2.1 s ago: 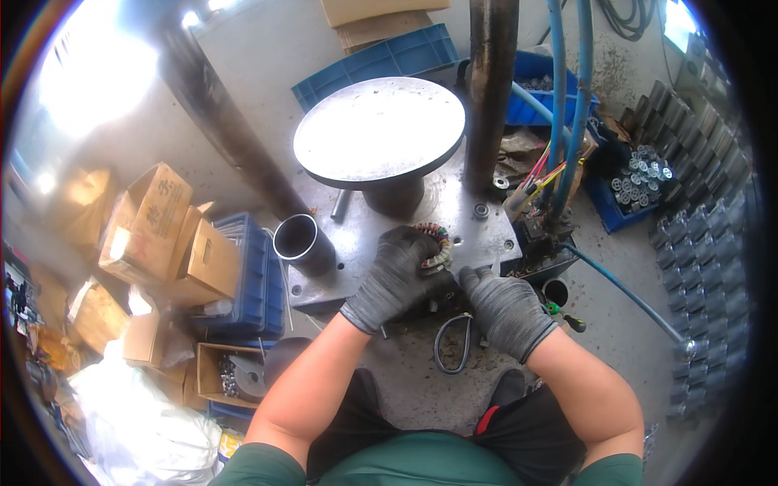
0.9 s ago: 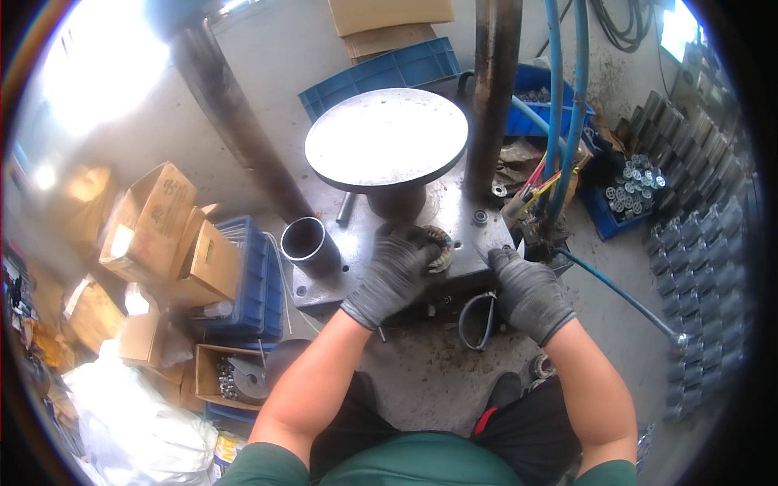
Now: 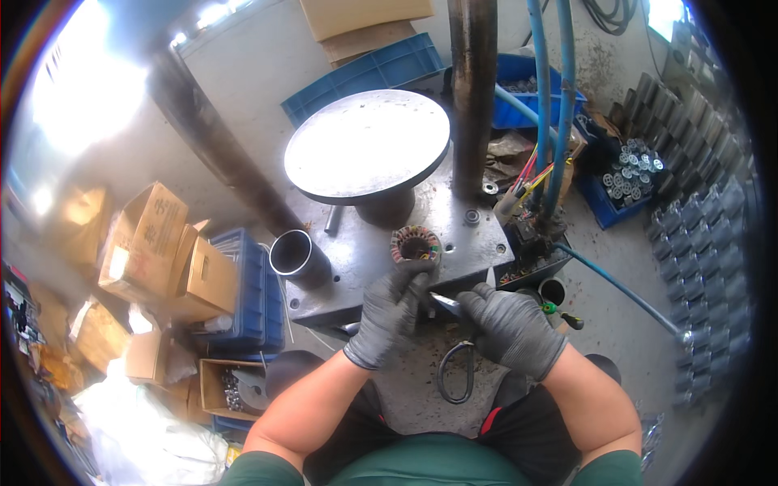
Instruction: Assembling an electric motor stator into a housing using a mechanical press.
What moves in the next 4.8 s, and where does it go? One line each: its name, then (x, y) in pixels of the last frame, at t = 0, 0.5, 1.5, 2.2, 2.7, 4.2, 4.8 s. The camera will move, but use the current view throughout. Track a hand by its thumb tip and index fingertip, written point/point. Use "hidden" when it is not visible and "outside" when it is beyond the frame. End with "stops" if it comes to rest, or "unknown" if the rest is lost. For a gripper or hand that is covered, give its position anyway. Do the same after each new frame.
black-handled scissors: (463, 345) (496, 310) (449, 319) (484, 299) (439, 320) (450, 294) (474, 336)
left hand: (427, 278)/(431, 269) (436, 265)/(436, 232) (441, 284)/(426, 246) (397, 274)/(408, 245) (421, 274)/(417, 238) (430, 264)/(411, 246) (447, 291)/(444, 270)
right hand: (480, 327)/(467, 304) (507, 301)/(501, 274) (467, 306)/(462, 290) (494, 284)/(488, 255) (457, 304)/(451, 281) (471, 279)/(469, 258) (476, 306)/(454, 283)

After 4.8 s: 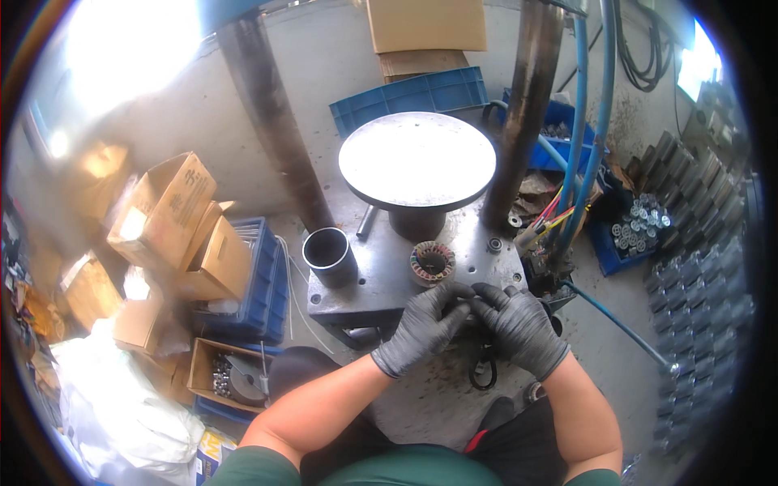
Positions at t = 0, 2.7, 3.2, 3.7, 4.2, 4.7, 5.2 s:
copper-wound motor stator: (432, 264) hidden hidden (447, 264) (505, 276) (522, 272) (442, 259)
finned aluminium motor housing: hidden outside outside (164, 455) (364, 308) (444, 276) (433, 281)
left hand: (466, 307)/(465, 289) outside outside (162, 466)/(150, 457) (363, 337)/(345, 329) (445, 305)/(391, 235) (444, 295)/(420, 235)

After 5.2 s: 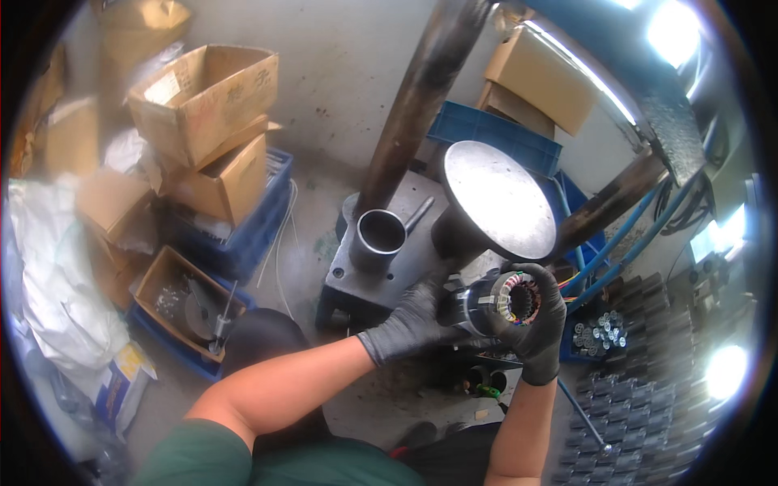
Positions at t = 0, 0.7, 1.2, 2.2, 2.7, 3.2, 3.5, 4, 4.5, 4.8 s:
copper-wound motor stator: (514, 300) (493, 301) (492, 307) (559, 140) (561, 139) (561, 139) (561, 139) hidden hidden hidden
finned aluminium motor housing: (472, 307) (465, 309) (458, 304) (509, 173) stops
steel pressing sleeve: (378, 241) (378, 241) (378, 241) (378, 241) (378, 241) (379, 237) (555, 136) (574, 123) (570, 121) (564, 119)
left hand: (477, 324)/(464, 260) (483, 332)/(470, 256) (471, 338)/(453, 272) (530, 160)/(495, 120) (398, 209)/(358, 172) (394, 242)/(366, 211) (540, 162)/(518, 94) (573, 137)/(558, 112) (564, 141)/(551, 114) (560, 138)/(529, 102)
right hand: (490, 307)/(518, 269) (477, 309)/(494, 270) (477, 325)/(494, 281) (505, 351)/(550, 316) (498, 362)/(521, 330) (483, 364)/(493, 333) (478, 361)/(487, 330) (464, 359)/(470, 334) (462, 360)/(469, 339) (463, 362)/(469, 345)

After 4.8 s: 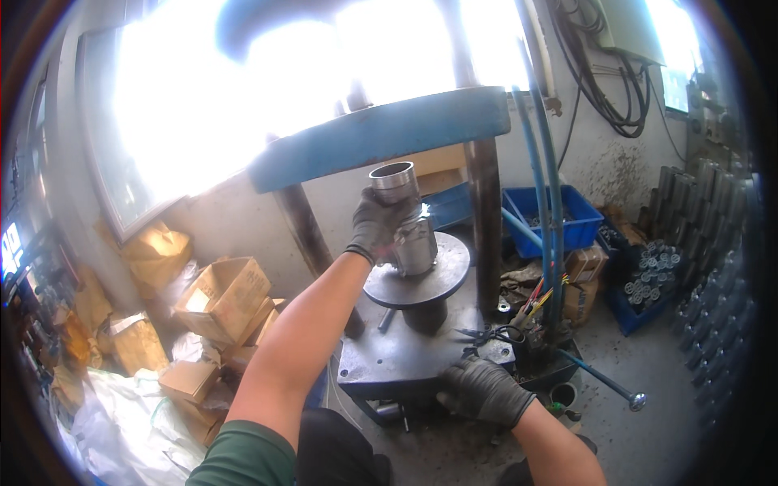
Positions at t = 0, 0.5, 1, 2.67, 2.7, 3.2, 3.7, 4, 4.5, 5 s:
blue press lever with metal knob: (602, 377) (602, 377) (602, 377) (581, 380) (582, 380) (585, 385) (587, 368) (593, 330) (595, 350) (585, 385)
left hand: (415, 198)/(388, 192) (427, 222)/(387, 207) (426, 232)/(384, 208) (421, 226)/(389, 204) (421, 227)/(390, 204) (422, 229)/(395, 207) (415, 232)/(386, 208) (423, 218)/(378, 192) (421, 206)/(392, 196) (420, 202)/(394, 195)
right hand: (442, 395)/(447, 381) (475, 388)/(480, 368) (590, 436)/(600, 408) (612, 433)/(608, 430) (614, 430)/(609, 428) (620, 435)/(610, 435) (631, 381)/(630, 369) (632, 258)/(630, 249) (633, 315)/(633, 306) (596, 436)/(595, 425)

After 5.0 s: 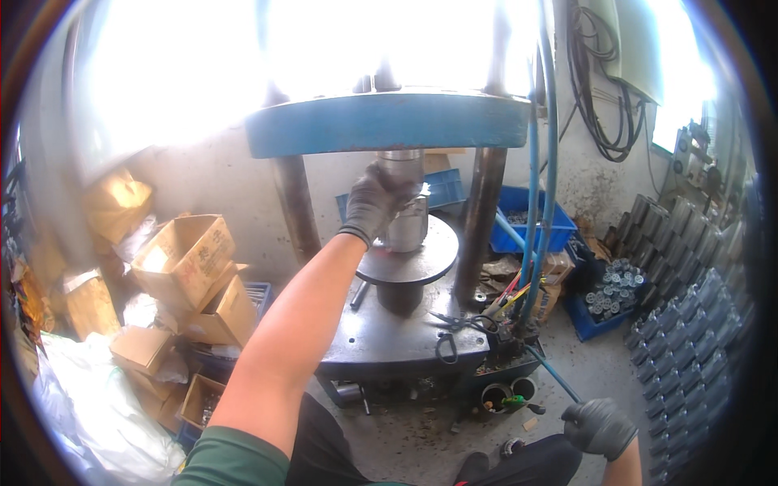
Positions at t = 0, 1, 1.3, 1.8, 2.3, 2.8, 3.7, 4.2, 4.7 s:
left hand: (418, 181)/(388, 169) (400, 209)/(364, 190) (403, 208)/(369, 185) (403, 208)/(371, 192) (404, 209)/(370, 193) (408, 207)/(374, 196) (406, 206)/(369, 192) (408, 208)/(371, 194) (411, 208)/(376, 195)
right hand: (568, 427)/(565, 418) (573, 434)/(573, 433) (572, 435)/(574, 435) (574, 429)/(586, 433) (583, 433)/(582, 433) (585, 439)/(577, 437) (597, 426)/(584, 426) stops

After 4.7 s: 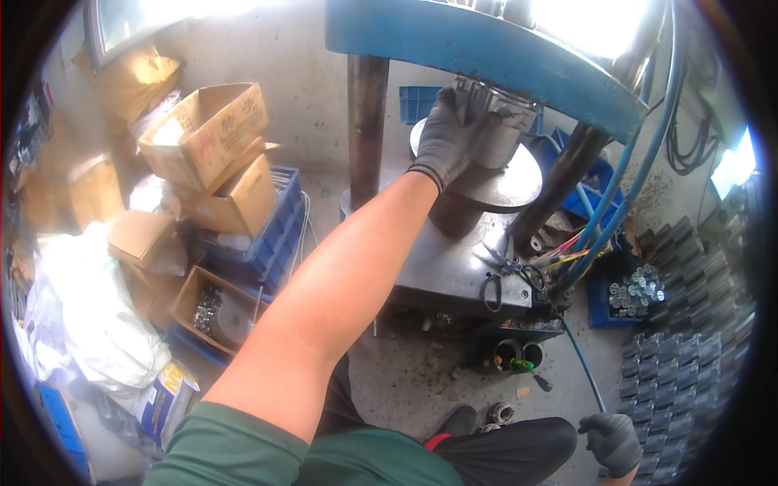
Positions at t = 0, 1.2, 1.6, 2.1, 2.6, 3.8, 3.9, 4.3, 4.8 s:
finned aluminium motor housing: (495, 131) (475, 130) (485, 127) (485, 127) (485, 127) (485, 127) (485, 127) (485, 127) (496, 128)
steel pressing sleeve: hidden hidden (492, 93) (495, 87) (486, 79) (379, 208) (368, 218) (380, 226) (379, 227)
blue press lever with metal knob: (586, 367) (601, 292) (599, 284) (596, 287) (594, 287) (596, 348) (596, 348) (575, 334) (575, 334)
left hand: (500, 122)/(457, 95) (459, 122)/(468, 91) (494, 122)/(495, 103) (505, 109)/(508, 85) (490, 64)/(479, 64) (382, 218)/(370, 215) (376, 224)/(361, 222) (397, 240)/(387, 223) (477, 316)/(481, 302)
right hand: (601, 428)/(590, 422) (670, 241)/(670, 236) (655, 232)/(661, 233) (656, 217)/(661, 223) (662, 237)/(659, 236) (634, 363)/(642, 352) (624, 379)/(632, 365) (567, 223)/(566, 207) (530, 113)/(521, 131)

